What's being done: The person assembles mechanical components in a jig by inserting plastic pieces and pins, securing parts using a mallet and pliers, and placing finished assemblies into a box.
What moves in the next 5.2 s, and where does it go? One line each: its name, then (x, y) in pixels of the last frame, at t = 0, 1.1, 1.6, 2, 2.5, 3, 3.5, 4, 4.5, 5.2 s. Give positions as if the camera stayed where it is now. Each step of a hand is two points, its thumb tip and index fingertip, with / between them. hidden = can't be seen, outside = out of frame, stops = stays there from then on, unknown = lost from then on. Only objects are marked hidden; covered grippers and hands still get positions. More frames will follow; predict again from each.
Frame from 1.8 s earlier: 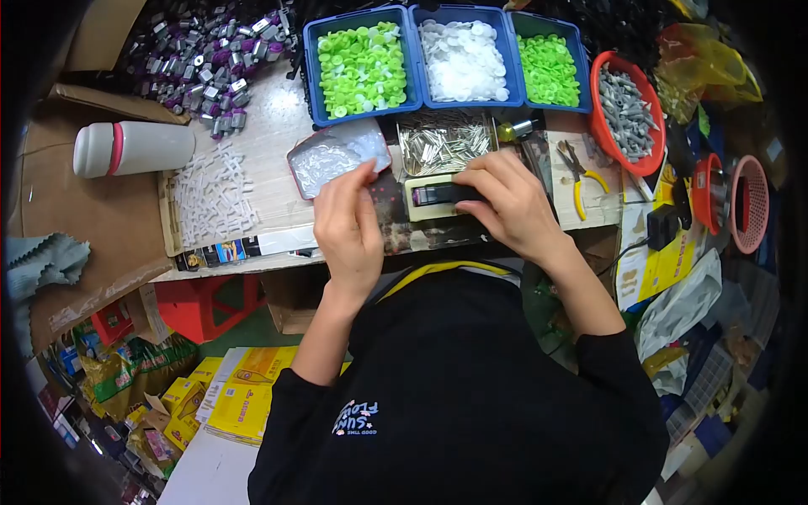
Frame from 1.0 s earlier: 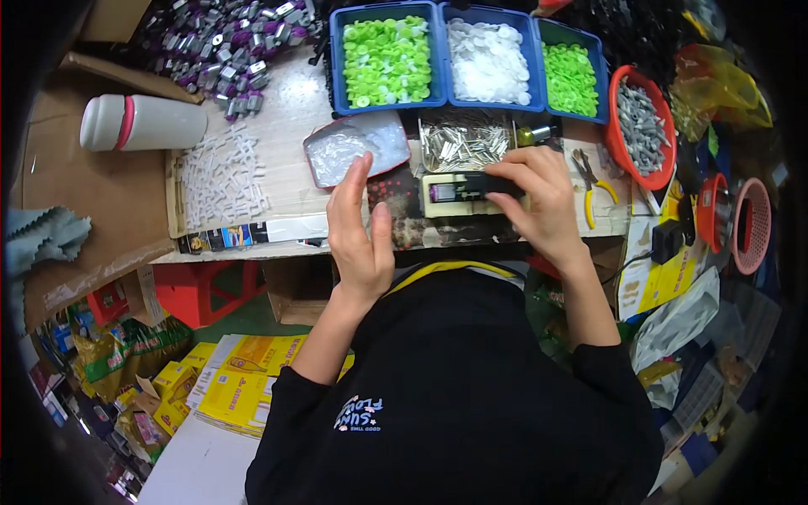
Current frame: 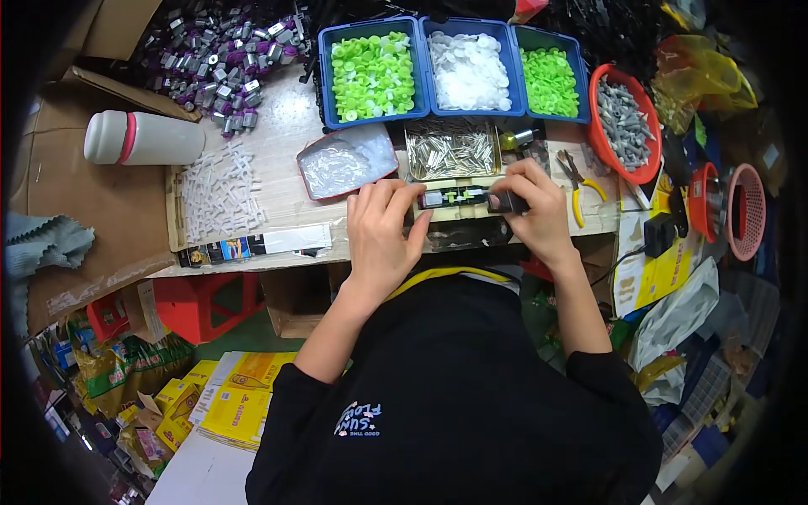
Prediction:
black plastic cover piece: (508, 202) (496, 229) (525, 218) (578, 212) (562, 220) (565, 217) (546, 225) (494, 236) (498, 238) (573, 218)
black plastic gear housing: (457, 198) (458, 195) (498, 175) (564, 171) (554, 181) (553, 178) (550, 172) stops
black plastic gear housing: hidden hidden hidden hidden hidden (315, 199) (481, 200) (449, 196) (455, 196) (464, 195)
small silver and purple motor: (432, 199) (431, 194) (476, 171) (547, 159) (541, 167) (540, 166) (541, 158) stops
small green gear on axle: (451, 197) (453, 193) (497, 173) (564, 169) (554, 180) (554, 177) stops
small green gear on axle: (467, 196) (470, 193) (513, 176) hidden hidden hidden hidden hidden hidden hidden
gray plastic shaft: (478, 193) (482, 191) hidden hidden hidden hidden hidden (564, 193) (564, 193) hidden
left hand: (423, 214)/(419, 197) (432, 216)/(416, 175) (322, 144)/(315, 122) (325, 14)/outside outside (292, 208)/(293, 206) (464, 198)/(456, 194) (420, 223)/(424, 193) (443, 243)/(432, 202) (441, 249)/(444, 198)
right hand: (497, 203)/(497, 188) (491, 213)/(490, 199) (532, 193)/(530, 187) (586, 198)/(585, 189) (567, 212)/(570, 205) (571, 209)/(571, 201) (541, 201)/(543, 188) (503, 222)/(483, 195) (509, 222)/(489, 195) (570, 207)/(564, 182)

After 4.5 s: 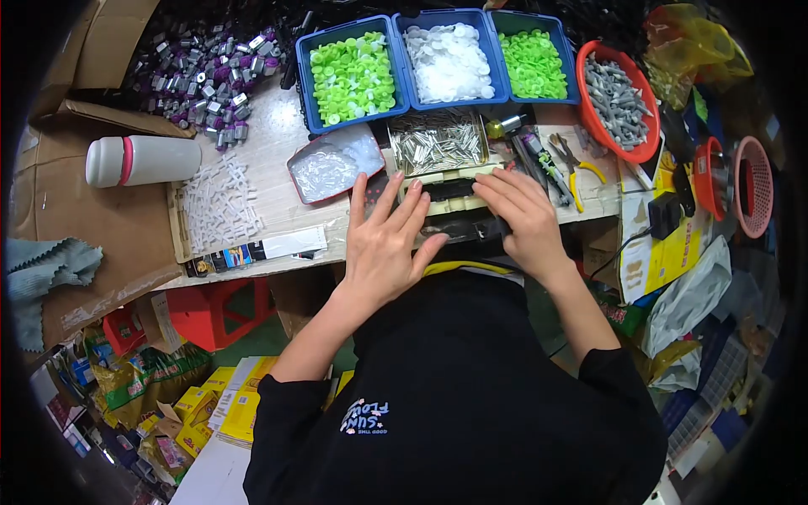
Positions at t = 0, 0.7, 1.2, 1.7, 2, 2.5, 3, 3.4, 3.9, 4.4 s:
black plastic cover piece: (492, 229) (569, 202) (560, 182) (552, 180) (558, 183) (569, 180) (527, 175) (478, 148) (467, 146) (446, 148)
black plastic gear housing: (542, 158) (542, 158) (542, 157) (545, 159) (547, 162) (555, 159) (497, 154) (441, 149) (429, 148) (420, 147)
small silver and purple motor: (532, 144) (532, 144) (534, 145) hidden hidden hidden (477, 150) (403, 182) (427, 194) (424, 192)
small green gear on axle: (544, 158) (544, 158) (545, 158) (546, 159) (547, 161) (552, 155) (494, 153) (450, 142) (440, 143) hidden
left hand: (436, 237)/(422, 197) (435, 243)/(434, 192) (517, 149)/(532, 133) (526, 154)/(528, 147) (533, 142)/(531, 143) (532, 149)/(536, 143) (468, 157)/(475, 138) (403, 197)/(393, 180) (418, 203)/(414, 191) (415, 207)/(417, 191)
right hand: (503, 212)/(479, 186) (566, 192)/(557, 166) (553, 179)/(561, 169) (559, 182)/(559, 172) (553, 181)/(561, 168) (552, 177)/(563, 156) (510, 170)/(509, 139) (471, 150)/(463, 131) (461, 151)/(452, 130) (459, 142)/(447, 132)

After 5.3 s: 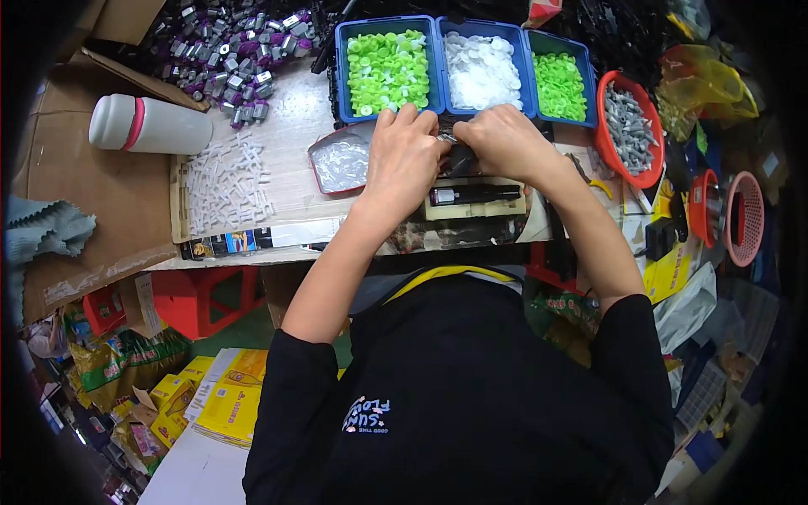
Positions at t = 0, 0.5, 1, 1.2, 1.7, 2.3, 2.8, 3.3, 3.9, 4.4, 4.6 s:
black plastic cover piece: (461, 162) (494, 220) (483, 211) (487, 212) (484, 190) (515, 185) (473, 172) (461, 176) (465, 173) (498, 225) (482, 226)
black plastic gear housing: (447, 144) (464, 153) (464, 153) (464, 153) (464, 153) (464, 153) (462, 143) (457, 143) (460, 142) (482, 144) (466, 148)
left hand: (437, 159)/(441, 151) (444, 171)/(445, 155) (447, 209)/(448, 193) (447, 206)/(450, 192) (448, 205)/(448, 195) (446, 206)/(447, 194) (452, 163)/(456, 157) (445, 158)/(446, 153) (444, 156)/(453, 152) (457, 161)/(460, 154) (454, 192)/(458, 181)
right hand: (479, 152)/(472, 142) (478, 206)/(481, 202) (472, 198)/(473, 190) (476, 200)/(473, 190) (476, 196)/(478, 186) (505, 171)/(496, 157) (482, 158)/(481, 154) (470, 153)/(473, 150) (475, 158)/(476, 149) (496, 202)/(490, 194) (489, 203)/(484, 198)

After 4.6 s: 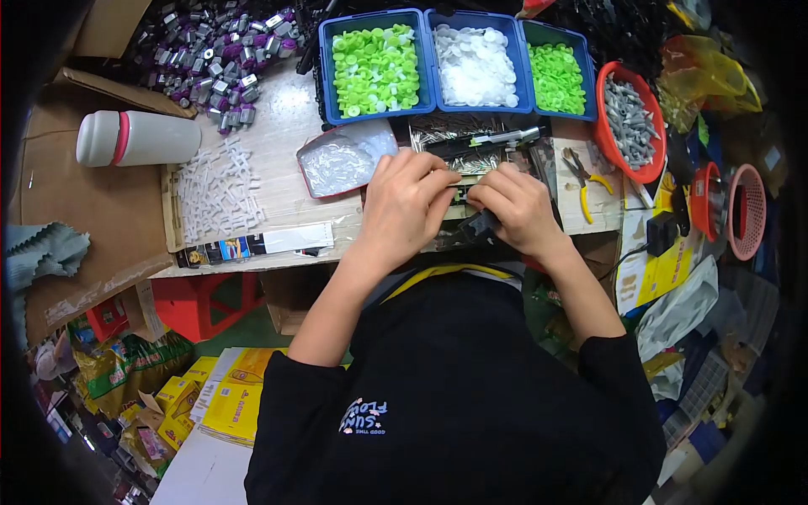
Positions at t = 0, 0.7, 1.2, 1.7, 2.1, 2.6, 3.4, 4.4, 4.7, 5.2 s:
black plastic cover piece: (478, 226) (481, 210) (472, 157) (455, 155) (460, 166) (447, 170) (484, 149) (491, 152) (487, 146) (512, 146)
black plastic gear housing: (460, 146) (460, 146) (460, 142) (450, 133) (449, 147) (441, 150) (460, 147) (466, 146) (465, 148) (473, 146)
gray plastic shaft: (508, 138) (508, 138) hidden hidden hidden hidden hidden hidden hidden (481, 143)
left hand: (448, 192)/(451, 181) (443, 186)/(448, 173) (447, 159)/(459, 135) (439, 157)/(453, 136) (435, 160)/(449, 137) (423, 153)/(446, 136) (447, 160)/(457, 139) (444, 151)/(457, 137) stops
right hand: (485, 202)/(480, 198) (483, 207)/(471, 195) (490, 149)/(479, 140) (478, 145)/(472, 139) (474, 149)/(474, 146) (468, 152)/(467, 148) (501, 144)/(487, 132) (492, 151)/(487, 136) (490, 151)/(484, 134) (499, 145)/(496, 130)

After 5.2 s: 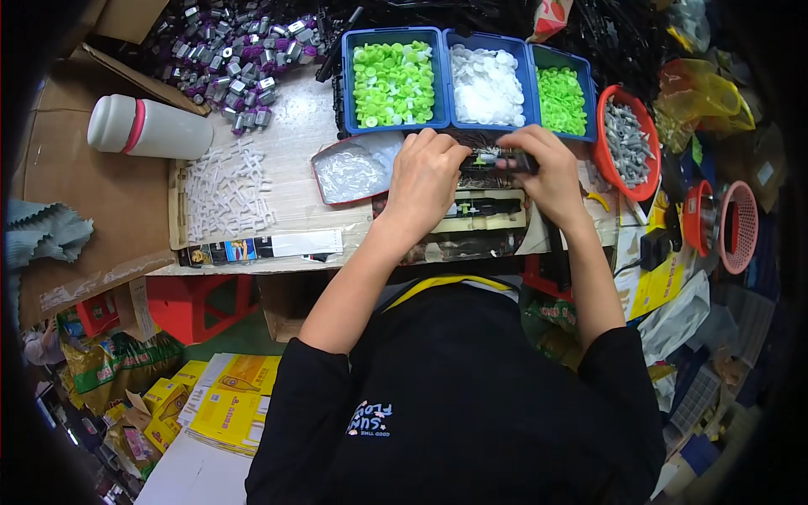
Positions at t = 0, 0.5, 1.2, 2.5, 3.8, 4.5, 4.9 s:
black plastic cover piece: (518, 163) (487, 184) (498, 182) (514, 166) (534, 152) (507, 177) (470, 176)
black plastic gear housing: (481, 162) (476, 161) (477, 164) (487, 163) (477, 164) (481, 166) (460, 165)
left hand: (452, 169)/(464, 154) (456, 174)/(469, 154) (458, 174)/(471, 157) (473, 170)/(469, 169) (463, 175)/(469, 156) (465, 171)/(463, 169) (448, 176)/(464, 160)
right hand: (505, 162)/(503, 148) (502, 173)/(494, 163) (494, 179)/(492, 163) (501, 172)/(504, 153) (503, 160)/(496, 159) (510, 181)/(506, 161) (492, 171)/(483, 159)

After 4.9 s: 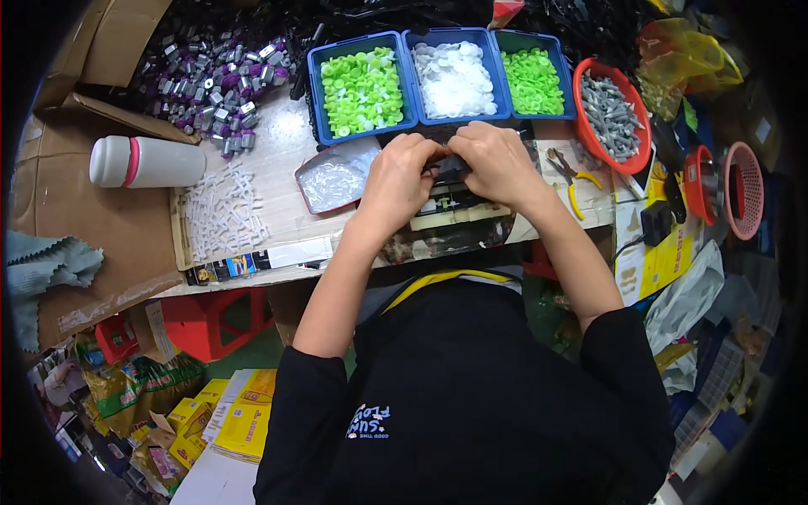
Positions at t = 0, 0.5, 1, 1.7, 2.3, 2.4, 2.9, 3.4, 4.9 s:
black plastic cover piece: (449, 170) (466, 166) (487, 214) (505, 224) (491, 208) (488, 208) (488, 196) (469, 220) (511, 183)
small green gear on axle: hidden (454, 148) (459, 200) (463, 210) (458, 198) (458, 198) (460, 199) hidden hidden
gray plastic shaft: hidden hidden (492, 143) (492, 143) (492, 143) (492, 143) (492, 143) (492, 143) (477, 197)
left hand: (427, 173)/(440, 155) (425, 167)/(434, 145) (430, 214)/(433, 190) (450, 220)/(447, 211) (453, 218)/(448, 193) (456, 214)/(451, 188) (455, 211)/(452, 192) (445, 217)/(447, 197) (454, 212)/(451, 210)
right hand: (471, 162)/(459, 151) (480, 163)/(468, 149) (476, 202)/(474, 197) (472, 212)/(475, 207) (478, 203)/(475, 193) (477, 204)/(475, 195) (475, 198)/(474, 187) (480, 210)/(466, 200) (491, 190)/(486, 189)

